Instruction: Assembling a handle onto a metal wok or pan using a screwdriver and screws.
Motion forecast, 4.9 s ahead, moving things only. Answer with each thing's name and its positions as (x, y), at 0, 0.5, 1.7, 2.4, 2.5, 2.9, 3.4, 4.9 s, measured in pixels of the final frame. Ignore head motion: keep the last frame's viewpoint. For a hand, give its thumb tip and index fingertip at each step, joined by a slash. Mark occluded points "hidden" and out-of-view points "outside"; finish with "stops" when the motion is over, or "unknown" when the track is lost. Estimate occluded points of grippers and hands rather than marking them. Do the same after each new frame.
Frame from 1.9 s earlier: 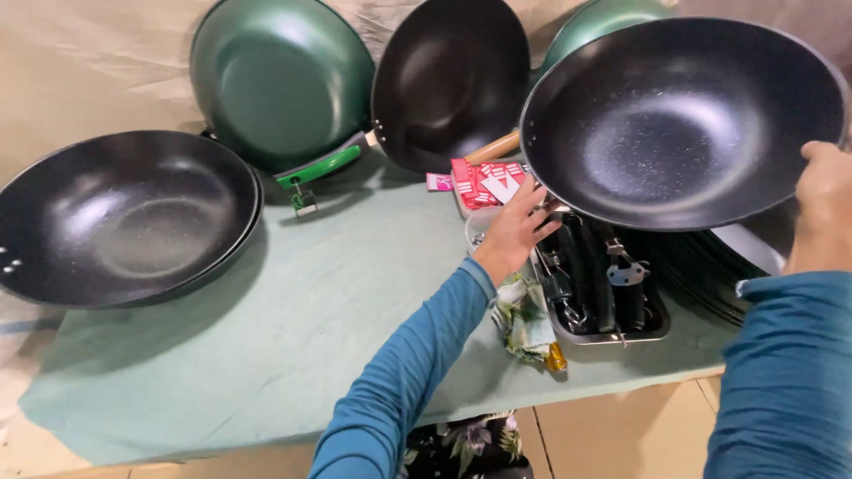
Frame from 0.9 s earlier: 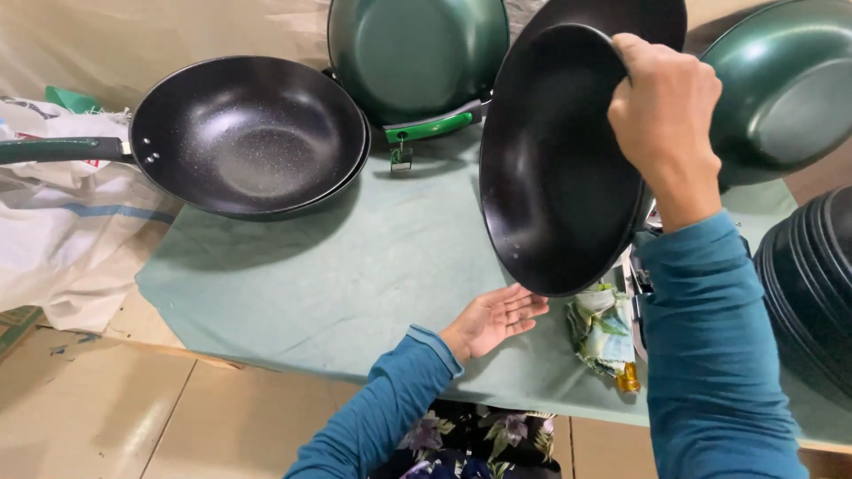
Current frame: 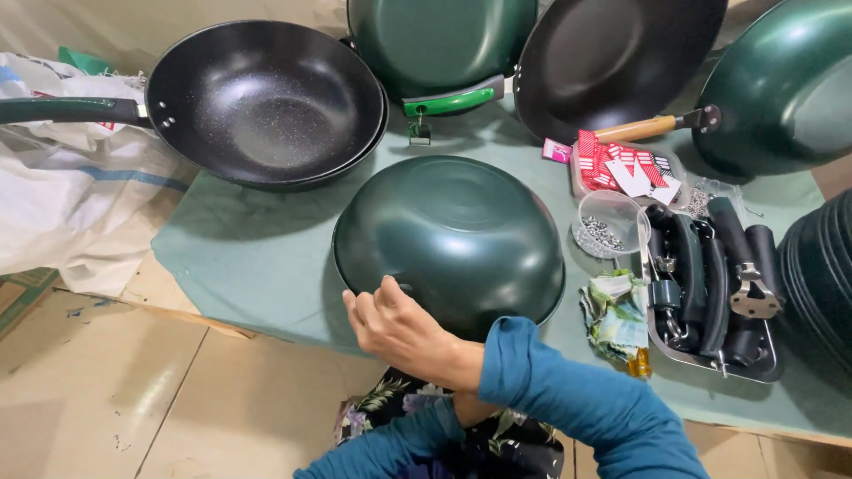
green wok with black interior: (449, 243) (435, 234) (469, 222) (465, 215) (467, 216) (464, 216) (464, 218) (475, 225)
green floral cloth: (615, 315) (615, 315) (615, 315) (615, 315) (613, 301) (611, 297) (537, 326) (461, 326)
left hand: (506, 348)/(500, 332) (425, 322)/(432, 326) (407, 282)/(404, 266) (416, 284)/(408, 265) (417, 283)/(409, 264) (415, 286)/(406, 267) (414, 288)/(408, 270) (422, 290)/(402, 278)
right hand: (372, 306)/(353, 299) (531, 263)/(529, 247) (488, 309)/(483, 308) (588, 326)/(596, 304) (596, 327)/(606, 301) (610, 328)/(616, 300) (554, 344)/(558, 326) (466, 330)/(475, 319)

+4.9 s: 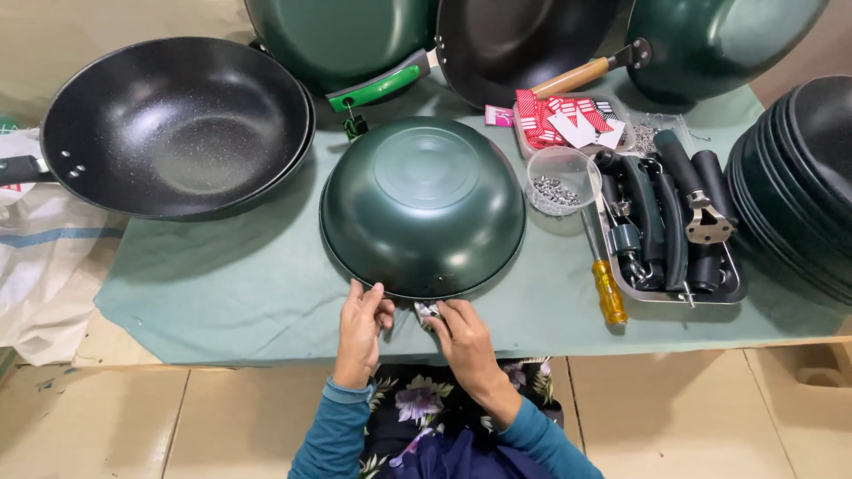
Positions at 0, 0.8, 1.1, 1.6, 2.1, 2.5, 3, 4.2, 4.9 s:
black and green handle with metal bracket: (687, 181) (687, 181) (687, 181) (691, 176) (600, 121) (418, 116) (394, 184) (389, 174) (385, 176)
left hand: (378, 286)/(357, 277) (573, 283)/(590, 263) (671, 259)/(689, 240) (662, 242)/(678, 218) (571, 190)/(577, 154) (396, 161)/(377, 123) (391, 170)/(393, 155) (437, 153)/(431, 143) (541, 185)/(540, 189)
right hand: (429, 317)/(436, 304) (623, 252)/(629, 241) (683, 223)/(712, 209) (688, 218)/(695, 194) (613, 195)/(592, 177) (485, 192)/(461, 184) (460, 219)/(448, 206) (534, 140)/(516, 135) (550, 183)/(554, 187)

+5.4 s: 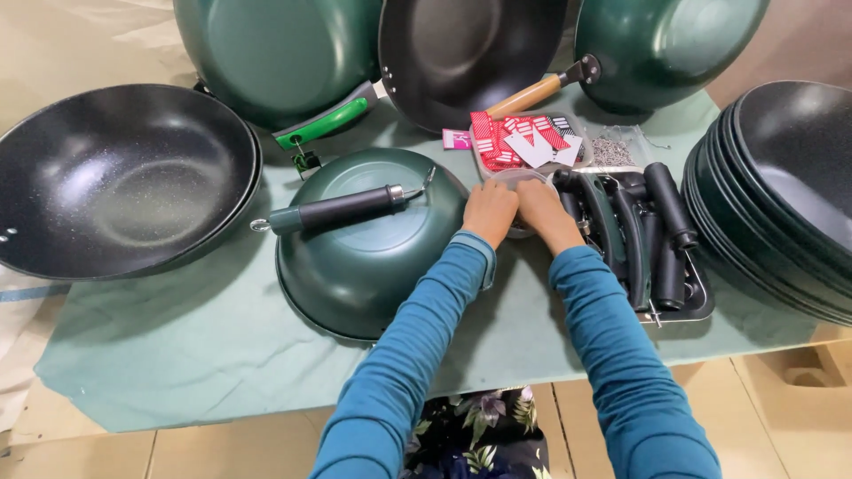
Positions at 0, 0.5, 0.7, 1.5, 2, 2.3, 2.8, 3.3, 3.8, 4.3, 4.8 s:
green wok with black interior: (373, 245) (373, 245) (373, 245) (373, 245) (373, 245) (373, 245) (373, 245) (373, 245) (373, 245) (373, 245) (372, 227)
black and green handle with metal bracket: (346, 208) (346, 208) (346, 208) (346, 208) (346, 208) (346, 208) (364, 203) (370, 259) (442, 349) (464, 390) (450, 392)
left hand: (502, 202)/(501, 209) (499, 200)/(502, 207) (499, 199)/(501, 206) (508, 185)/(513, 183) (520, 177)/(525, 170) (521, 177)/(527, 170) (338, 213)/(336, 197) (369, 306)/(353, 251) (436, 381)/(423, 333) (362, 346)/(366, 328) (376, 316)/(370, 295)
right hand: (516, 196)/(522, 199) (512, 192)/(515, 196) (513, 191)/(512, 195) (513, 186)/(515, 182) (537, 168)/(532, 165) (536, 161)/(527, 165) (463, 190)/(456, 188) (427, 268)/(417, 269) (431, 324)/(435, 340) (449, 366)/(446, 383) (436, 372)/(429, 390)

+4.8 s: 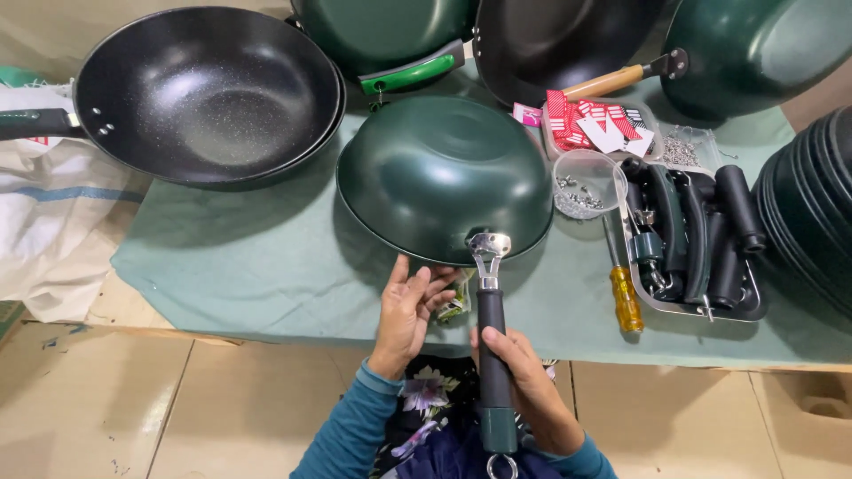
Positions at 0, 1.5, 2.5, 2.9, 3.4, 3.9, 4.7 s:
black and green handle with metal bracket: (493, 351) (469, 362) stops
left hand: (427, 270)/(421, 251) (432, 248)/(466, 263) (454, 266)/(456, 253) (456, 268)/(452, 251) stops
right hand: (483, 330)/(471, 347) (460, 341)/(448, 362) (461, 339)/(447, 360) (460, 337)/(447, 359) (459, 339)/(448, 361) (457, 338)/(447, 361) (552, 290)/(522, 287)

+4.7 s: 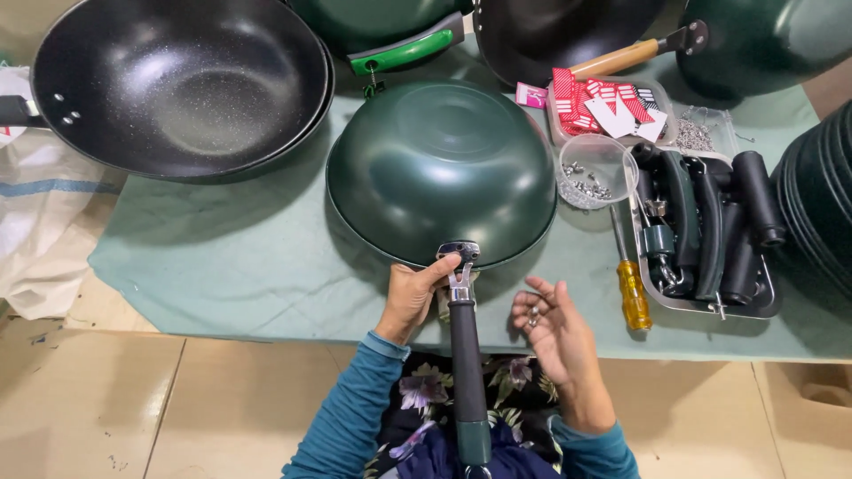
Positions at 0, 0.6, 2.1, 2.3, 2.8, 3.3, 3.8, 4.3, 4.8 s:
black and green handle with metal bracket: (466, 359) (462, 356) (470, 344) stops
small silver screws and nuts: (534, 317) (527, 281) hidden hidden hidden hidden hidden hidden (502, 241)
left hand: (461, 258)/(453, 241) (459, 258)/(449, 238) (461, 241)/(451, 230) (460, 240)/(451, 231) (455, 245)/(447, 240) (458, 242)/(449, 233) (460, 244)/(450, 232) stops
right hand: (558, 286)/(526, 282) (529, 289)/(530, 258) (462, 235)/(462, 231) (463, 234)/(462, 230) (486, 239)/(481, 239) (469, 228)/(461, 230) (519, 266)/(524, 232) (549, 266)/(549, 240) (505, 245)/(502, 228)

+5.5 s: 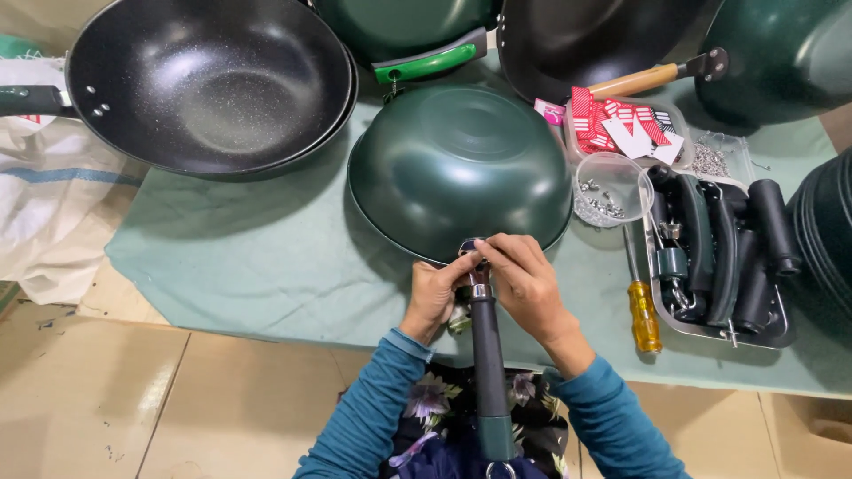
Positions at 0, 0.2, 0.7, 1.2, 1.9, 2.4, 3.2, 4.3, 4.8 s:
right hand: (493, 248)/(478, 244) (493, 244)/(479, 245) (487, 240)/(480, 246) (481, 249)/(478, 256) (488, 248)/(485, 250) (484, 246)/(478, 238) (512, 245)/(496, 254) (513, 240)/(495, 252) (486, 242)/(483, 251)

